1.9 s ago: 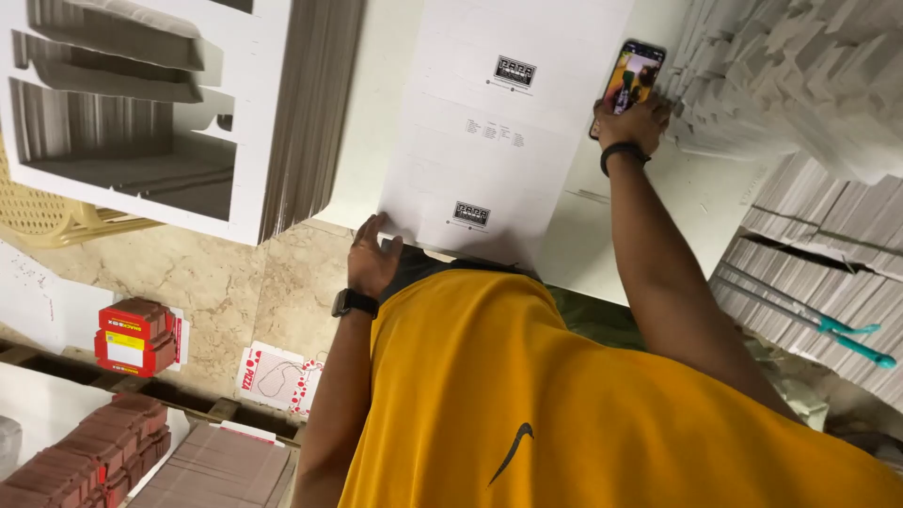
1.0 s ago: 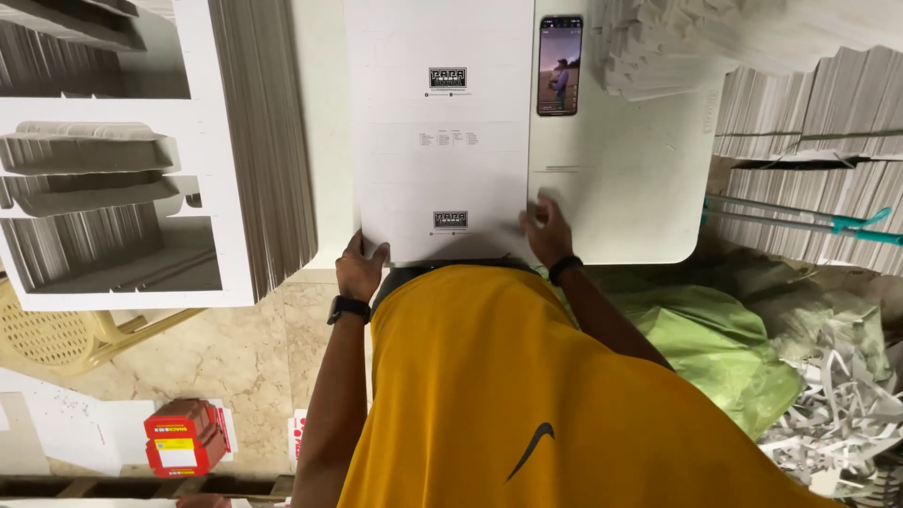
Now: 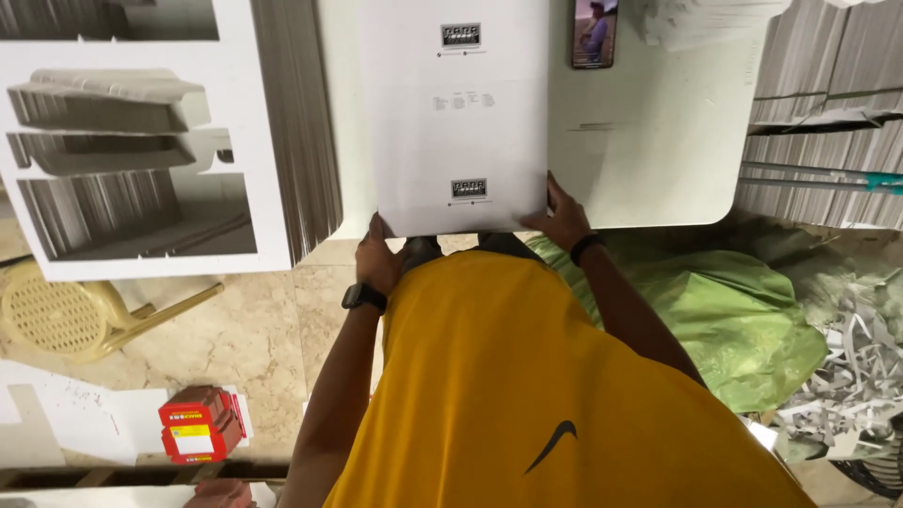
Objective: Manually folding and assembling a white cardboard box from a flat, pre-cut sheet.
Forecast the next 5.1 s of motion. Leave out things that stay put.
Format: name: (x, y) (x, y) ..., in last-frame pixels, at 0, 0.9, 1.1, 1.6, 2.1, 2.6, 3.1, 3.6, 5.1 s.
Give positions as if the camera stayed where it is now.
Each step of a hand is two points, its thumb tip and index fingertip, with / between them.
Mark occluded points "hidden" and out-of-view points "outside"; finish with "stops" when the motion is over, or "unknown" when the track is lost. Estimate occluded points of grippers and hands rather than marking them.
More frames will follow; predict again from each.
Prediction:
bunch of white pre-cut cardboard sheets with black logos: (460, 99) (466, 85) (464, 86) (459, 95) (465, 110) (470, 106) (480, 98) (475, 126) (474, 84)
left hand: (411, 249)/(379, 214) (391, 229)/(379, 213) (386, 227)/(380, 205) (387, 223)/(380, 209) (393, 191)/(391, 194) (386, 167)/(377, 160) (387, 188)/(378, 170) (412, 219)/(409, 213) (411, 124)/(397, 116)
right hand: (518, 218)/(546, 170) (539, 221)/(552, 176) (531, 222)/(547, 171) (519, 223)/(539, 171) (528, 195)/(545, 169) (568, 149)/(572, 157) (560, 145)/(562, 139) (596, 167)/(584, 159) (556, 94)/(553, 112)

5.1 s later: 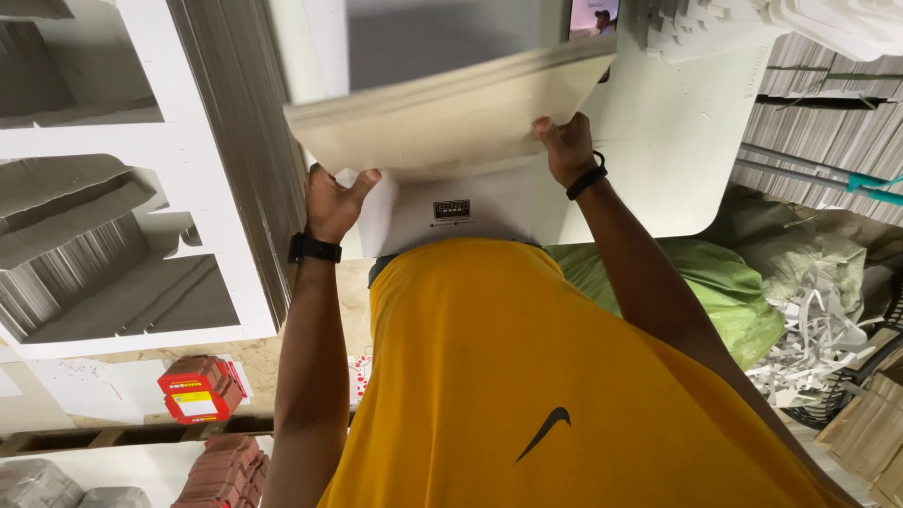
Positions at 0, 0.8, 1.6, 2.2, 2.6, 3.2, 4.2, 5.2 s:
bunch of white pre-cut cardboard sheets with black logos: (451, 113) (441, 128) (437, 114) (442, 129) (445, 171) (441, 142) (442, 136) (439, 153)
left hand: (385, 169)/(369, 157) (357, 152)/(343, 165) (350, 155)/(352, 157) (356, 196)/(326, 168) (328, 240)/(368, 229) (386, 219)/(369, 196) (375, 270)/(355, 238) (375, 216)/(353, 197)
right hand: (541, 117)/(538, 128) (542, 109)/(531, 111) (535, 94)/(525, 101) (556, 151)/(551, 126) (573, 198)/(546, 185) (523, 190)/(537, 164) (500, 261)/(531, 220) (526, 228)/(534, 211)

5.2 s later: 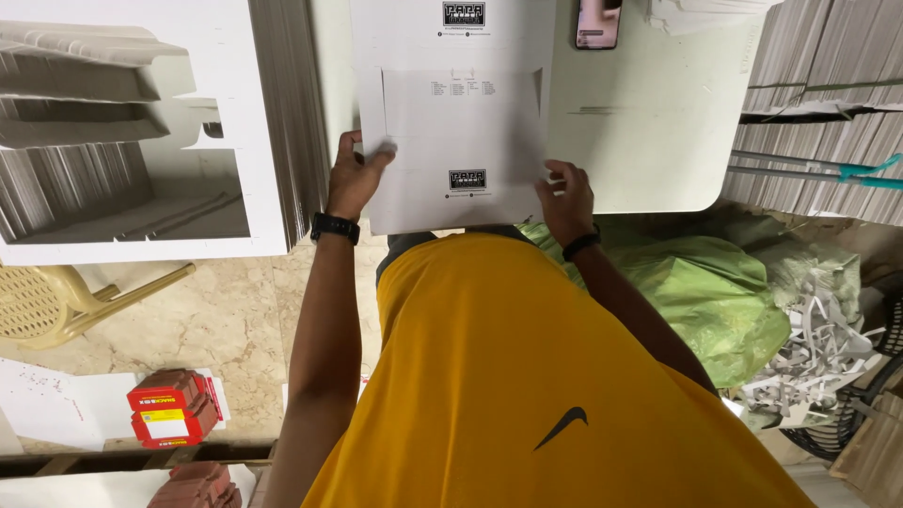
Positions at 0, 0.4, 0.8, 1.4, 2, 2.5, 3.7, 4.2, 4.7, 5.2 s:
bunch of white pre-cut cardboard sheets with black logos: (459, 96) (461, 98) (459, 95) (456, 85) (461, 89) (470, 98) (457, 122) stops
left hand: (393, 151)/(371, 138) (405, 135)/(381, 127) (406, 119)/(379, 118) (388, 142)/(371, 147) (388, 172)/(373, 167) (400, 177)/(387, 169) (438, 202)/(438, 235) (438, 198)/(429, 216) (430, 204)/(397, 228) (415, 210)/(393, 224)
right hand: (539, 182)/(547, 166) (423, 146)/(430, 169) (397, 128)/(417, 161) (413, 123)/(420, 153) (597, 48)/(597, 9) (433, 165)/(444, 181) (446, 208)/(435, 118) (443, 202)/(433, 117) (415, 204)/(432, 116) (410, 205)/(431, 116)

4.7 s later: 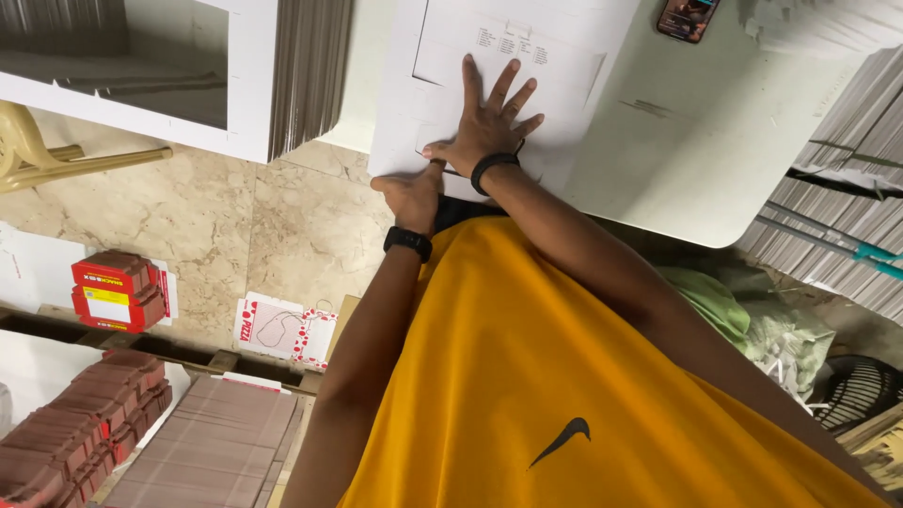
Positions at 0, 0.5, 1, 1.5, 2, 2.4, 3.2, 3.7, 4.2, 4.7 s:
left hand: (442, 160)/(398, 176) (424, 162)/(396, 171) (421, 173)/(410, 160) (442, 148)/(413, 133) (426, 169)/(396, 138) (428, 138)/(410, 129) (434, 128)/(428, 122) (441, 123)/(421, 127) (438, 142)/(424, 143) (433, 123)/(427, 124)
right hand: (426, 155)/(473, 61) (419, 155)/(472, 60) (463, 171)/(479, 101) (437, 110)/(450, 133) (447, 136)/(463, 167) (443, 143)/(464, 169) (460, 133)/(460, 156) (446, 145)/(459, 163) (460, 149)/(465, 148) (465, 140)/(468, 153)

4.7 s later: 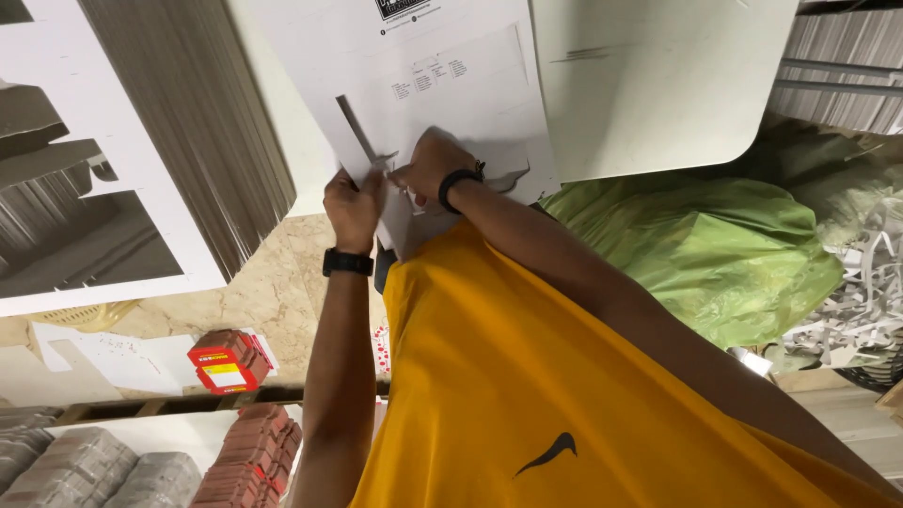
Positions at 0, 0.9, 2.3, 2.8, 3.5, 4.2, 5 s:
bunch of white pre-cut cardboard sheets with black logos: (429, 87) (424, 69) (435, 80) (433, 84) (432, 91) (432, 79) (433, 76)
left hand: (377, 166)/(373, 167) (425, 189)/(405, 207) (394, 170)/(355, 162) (380, 176)/(350, 154) (378, 172)/(350, 144) (387, 180)/(365, 175) (400, 162)/(383, 169)
right hand: (401, 181)/(410, 191) (408, 177)/(424, 188) (374, 148)/(405, 171) (394, 167)/(418, 190) (386, 178)/(412, 195) (400, 173)/(413, 182) (404, 166)/(422, 181)

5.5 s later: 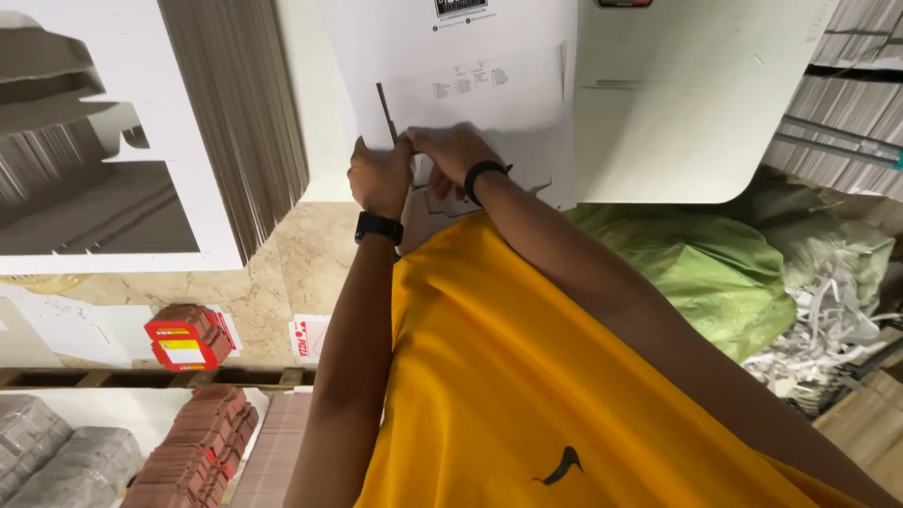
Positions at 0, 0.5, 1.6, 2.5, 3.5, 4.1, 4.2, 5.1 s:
bunch of white pre-cut cardboard sheets with black logos: (466, 87) (464, 84) (462, 103) (460, 86) (434, 85) (435, 87) (436, 81) (428, 71)
left hand: (413, 143)/(381, 143) (417, 160)/(406, 164) (410, 132)/(375, 139) (454, 191)/(381, 180) (382, 192)/(322, 149) (396, 191)/(324, 127) (424, 177)/(375, 103) (509, 116)/(432, 33)
right hand: (401, 138)/(422, 176) (399, 143)/(424, 163) (423, 126)/(428, 167) (442, 195)/(451, 207) (510, 208)/(531, 176) (516, 174)/(536, 171) (513, 165)/(514, 185) (502, 163)/(513, 173)

